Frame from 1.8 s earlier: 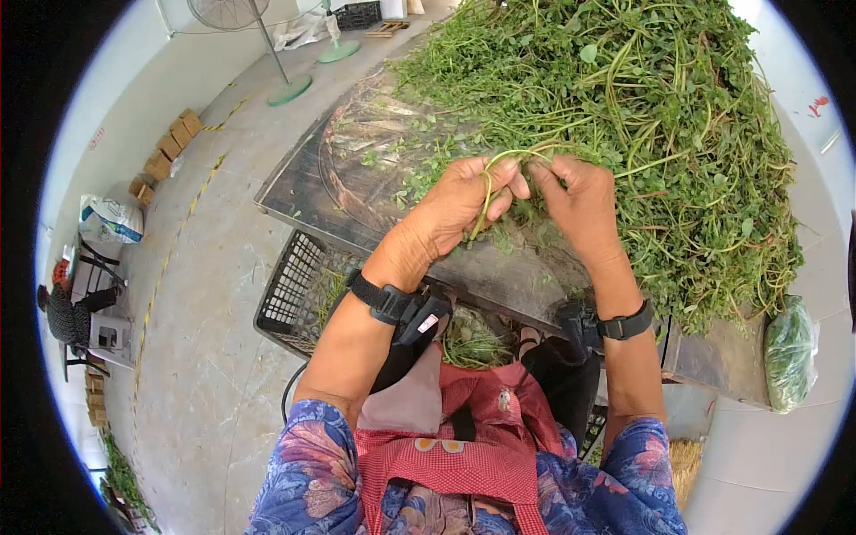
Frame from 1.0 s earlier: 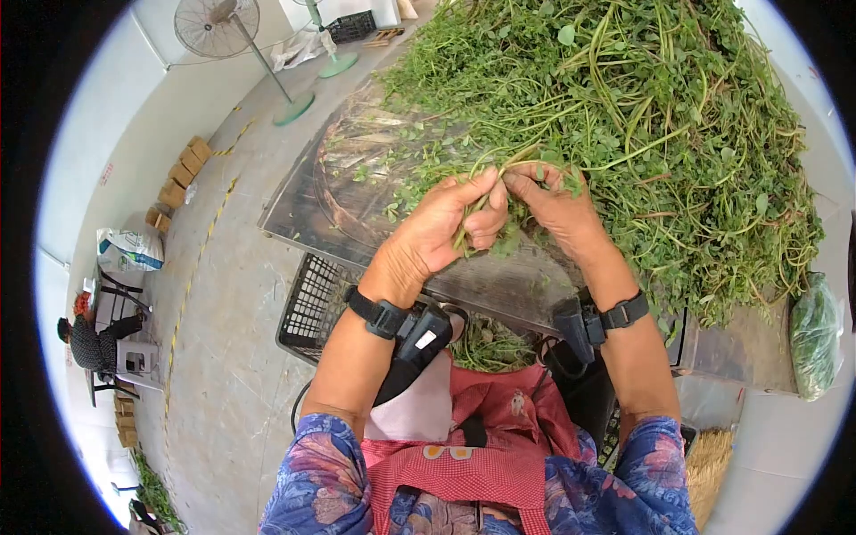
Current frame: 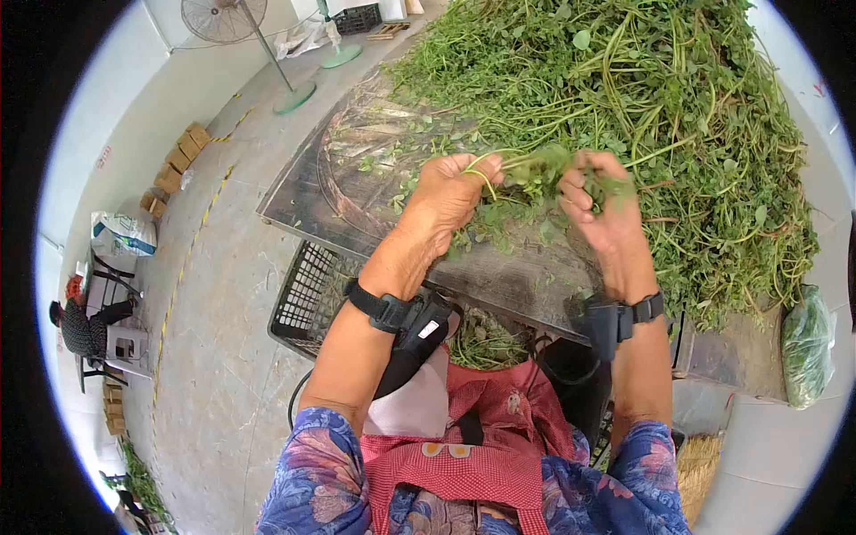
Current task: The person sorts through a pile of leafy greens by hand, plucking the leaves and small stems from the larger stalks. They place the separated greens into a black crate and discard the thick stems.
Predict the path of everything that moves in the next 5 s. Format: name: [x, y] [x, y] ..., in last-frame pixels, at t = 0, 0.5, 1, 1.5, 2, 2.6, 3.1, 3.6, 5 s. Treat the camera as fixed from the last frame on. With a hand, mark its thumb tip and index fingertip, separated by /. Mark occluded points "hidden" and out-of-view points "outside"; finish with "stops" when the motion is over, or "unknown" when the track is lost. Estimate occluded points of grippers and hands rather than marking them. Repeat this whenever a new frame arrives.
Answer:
thin leafy stalk: [498, 158] [500, 163] [488, 150] [494, 151] [515, 164] [489, 148] [500, 156] [511, 160] [410, 154]
handful of plucked leaves: [602, 187] [557, 191] [613, 184] [568, 179] [552, 208] [618, 191] [568, 186] [571, 199] [585, 205]
left hand: [500, 159]/[498, 182] [500, 157]/[499, 179] [482, 148]/[492, 166] [483, 150]/[498, 169] [511, 166]/[521, 186] [484, 149]/[493, 167] [494, 153]/[501, 172] [510, 159]/[515, 177] [404, 118]/[424, 138]
right hand: [591, 150]/[584, 162] [526, 182]/[524, 172] [616, 147]/[604, 149] [534, 168]/[536, 150] [530, 169]/[525, 164] [611, 143]/[603, 131] [540, 178]/[544, 163] [566, 157]/[557, 160] [580, 153]/[558, 159]

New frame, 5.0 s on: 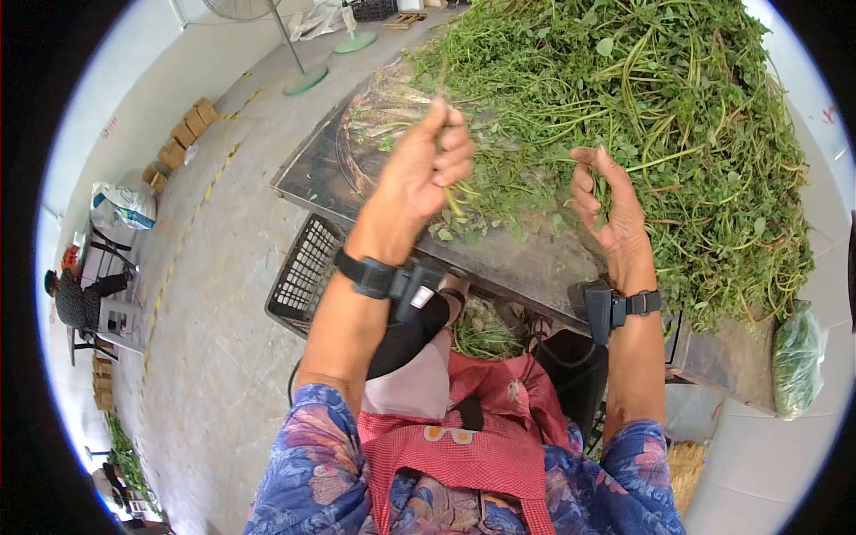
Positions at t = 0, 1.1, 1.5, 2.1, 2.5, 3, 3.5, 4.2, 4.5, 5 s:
handful of plucked leaves: [601, 198] [598, 167] [602, 175] [604, 179] [621, 176] [653, 190] [679, 194] [661, 195] [654, 189] [644, 198]
large heap of leafy greens: [645, 120] [645, 120] [645, 120] [645, 120] [645, 120] [645, 120] [654, 130] [661, 117] stops
left hand: [439, 99]/[457, 121] [358, 143]/[348, 131] [622, 12]/[593, 16] [632, 43]/[625, 24] [642, 45]/[625, 37] [688, 5]/outside outside [659, 59]/[654, 55] [642, 88]/[633, 86] [660, 78]/[639, 60]
right hand: [600, 150]/[578, 154] [583, 150]/[586, 144] [614, 142]/[600, 151] [612, 145]/[600, 148] [640, 145]/[626, 146] [677, 163]/[663, 162] [695, 177]/[682, 172] [681, 171]/[668, 169] [674, 165]/[658, 162] [666, 169]/[649, 166]

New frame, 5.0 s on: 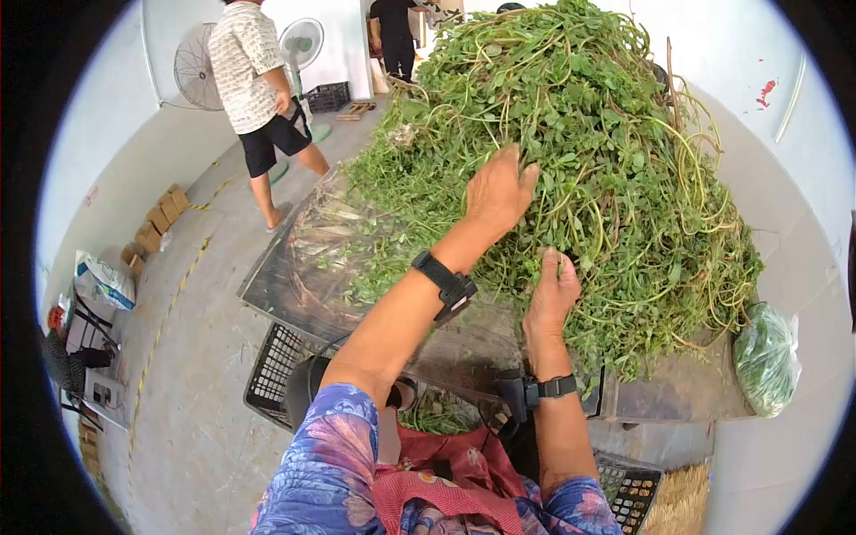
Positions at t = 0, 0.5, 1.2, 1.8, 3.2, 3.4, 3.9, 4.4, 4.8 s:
handful of plucked leaves: [536, 281] [531, 279] [524, 278] [466, 294] [495, 324] [509, 320] [547, 327] [501, 327] [468, 327]
large heap of leafy greens: [578, 181] [563, 191] stops
thick branching stalk: hidden hidden [393, 134] [331, 235] [323, 274] stops
long curved green stem: hidden hidden hidden hidden hidden hidden [421, 206] [415, 233] [434, 260]
grey fibrous root clump: hidden hidden hidden [383, 242] [383, 242] [410, 226] [398, 257] [399, 313] [411, 341]
slender stem with pale tip: hidden hidden hidden [449, 244] [479, 265] [502, 257] [525, 253] [532, 315] [532, 315]
left hand: [533, 169]/[515, 155] [424, 77]/[421, 52] [400, 163]/[406, 171] [453, 303]/[458, 306] [396, 255]/[393, 279] [426, 222]/[410, 222] [421, 251]/[421, 254] [421, 294]/[432, 291] [442, 326]/[449, 324]
right hand: [553, 250]/[539, 251] [549, 249]/[536, 253] [540, 250]/[531, 255] [447, 264]/[450, 268] [487, 292]/[484, 293] [508, 287]/[504, 288] [551, 293]/[550, 287] [592, 301]/[604, 285] [444, 297]/[441, 297]

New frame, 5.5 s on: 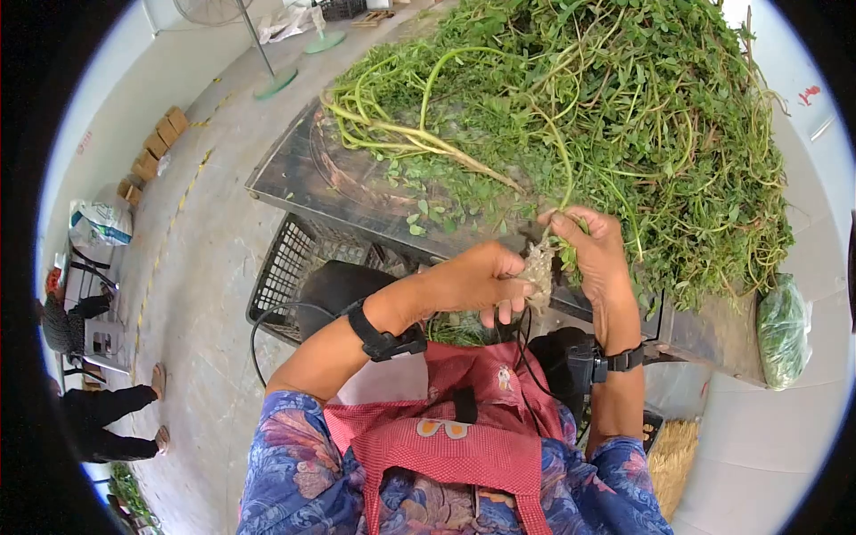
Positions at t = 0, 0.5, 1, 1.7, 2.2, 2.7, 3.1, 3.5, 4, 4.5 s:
handful of plucked leaves: [567, 254] [557, 283] [544, 292] [544, 298] [540, 346] [561, 278] [596, 247] [586, 249] [579, 253] [592, 237]
long curved green stem: [567, 174] [562, 200] [522, 195] [527, 209] [495, 176] [564, 214] [557, 185] [572, 191] [570, 200] [572, 204]
grey fibrous root clump: [538, 273] [538, 285] [528, 291] [543, 305] [531, 318] hidden hidden hidden hidden hidden
left hand: [533, 291]/[519, 304] [517, 218]/[522, 224] [529, 228]/[529, 233] [533, 244]/[536, 246] [508, 219]/[499, 226] [539, 265]/[536, 280] [533, 247]/[532, 261] [538, 252]/[535, 269] [539, 257]/[536, 274] [542, 216]/[526, 248]
right hand: [550, 218]/[543, 218] [543, 254]/[538, 247] [533, 266]/[534, 258] [530, 273]/[530, 275] [525, 333]/[527, 326] [544, 240]/[531, 227] [601, 209]/[595, 214] [591, 205]/[573, 198] [576, 209]/[567, 202] [585, 207]/[587, 207]

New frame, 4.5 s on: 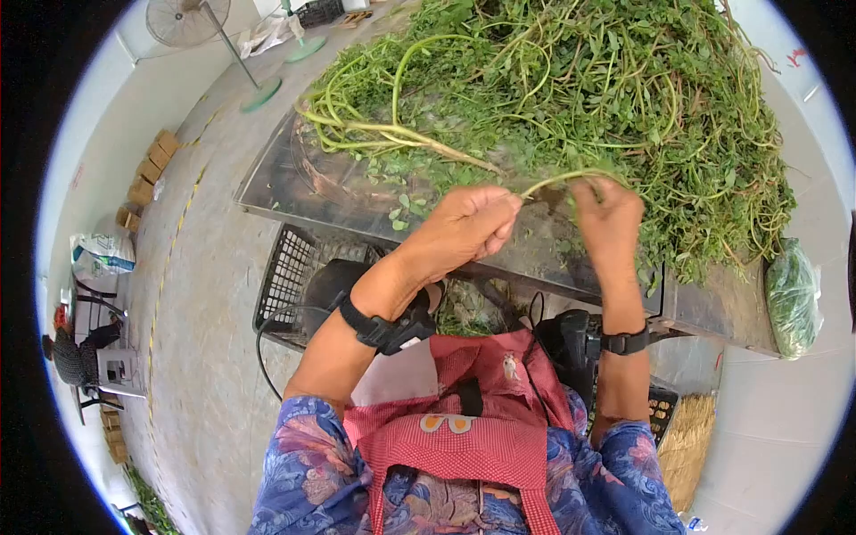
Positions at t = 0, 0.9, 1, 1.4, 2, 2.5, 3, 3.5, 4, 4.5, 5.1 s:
handful of plucked leaves: [578, 214] [580, 212] [582, 212] [575, 215] [576, 208] [541, 224] [612, 198] [623, 177] [677, 253] [634, 240] [545, 232]
long curved green stem: [551, 181] [534, 178] [536, 178] [538, 191] [524, 166] [526, 171] [524, 162] [506, 148] [440, 127] [522, 128] [445, 107]
slender stem with pale tip: [614, 186] [614, 186] [614, 186] [614, 186] [614, 186] [614, 186] [614, 186] [614, 186] [614, 186] [619, 171] [487, 121]
left hand: [517, 196]/[505, 231] [509, 195]/[501, 227] [512, 199]/[502, 232] [525, 196]/[522, 229] [513, 174]/[520, 204] [513, 180]/[508, 208] [509, 174]/[509, 194] [492, 163]/[496, 184] [452, 135]/[456, 162] [549, 127]/[564, 167] [492, 104]/[511, 100]
right hand: [567, 183]/[569, 182] [570, 176]/[572, 161] [574, 173]/[575, 159] [565, 182]/[563, 170] [568, 171]/[562, 172] [522, 198]/[526, 196] [601, 159]/[594, 156] [618, 141]/[615, 142] [676, 218]/[669, 213] [622, 197]/[610, 198] [510, 214]/[504, 212]

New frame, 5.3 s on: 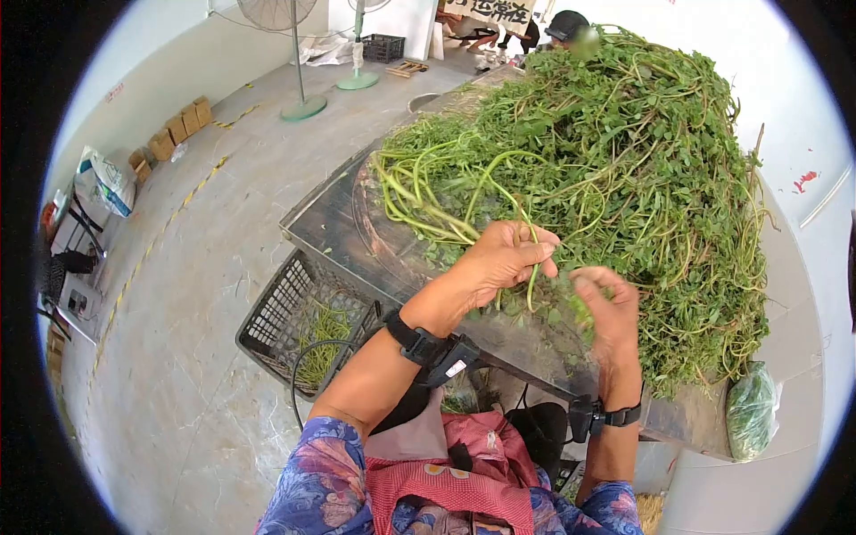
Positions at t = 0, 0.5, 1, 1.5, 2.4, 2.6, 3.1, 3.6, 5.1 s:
handful of plucked leaves: [580, 310] [573, 296] [641, 313] [587, 318] [622, 343] [616, 334] [606, 317] [616, 308] [591, 315]
long curved green stem: [508, 221] [507, 291] [493, 308] hidden hidden hidden hidden hidden hidden
slender stem with pale tip: [536, 247] [547, 276] [561, 269] [571, 280] [552, 272] [552, 261] [553, 275] [553, 266] [561, 275]
left hand: [553, 246]/[555, 235] [560, 265]/[563, 257] [557, 279]/[556, 271] [570, 285]/[566, 285] [574, 288]/[576, 288] [572, 281]/[576, 273] [564, 285]/[557, 290] [567, 268]/[564, 281] [574, 283]/[572, 296]
right hand: [568, 288]/[562, 277] [572, 270]/[573, 263] [637, 279]/[635, 278] [582, 292]/[581, 285] [624, 316]/[623, 293] [615, 308]/[607, 286] [597, 299]/[589, 275] [617, 269]/[610, 253] [587, 280]/[580, 275]

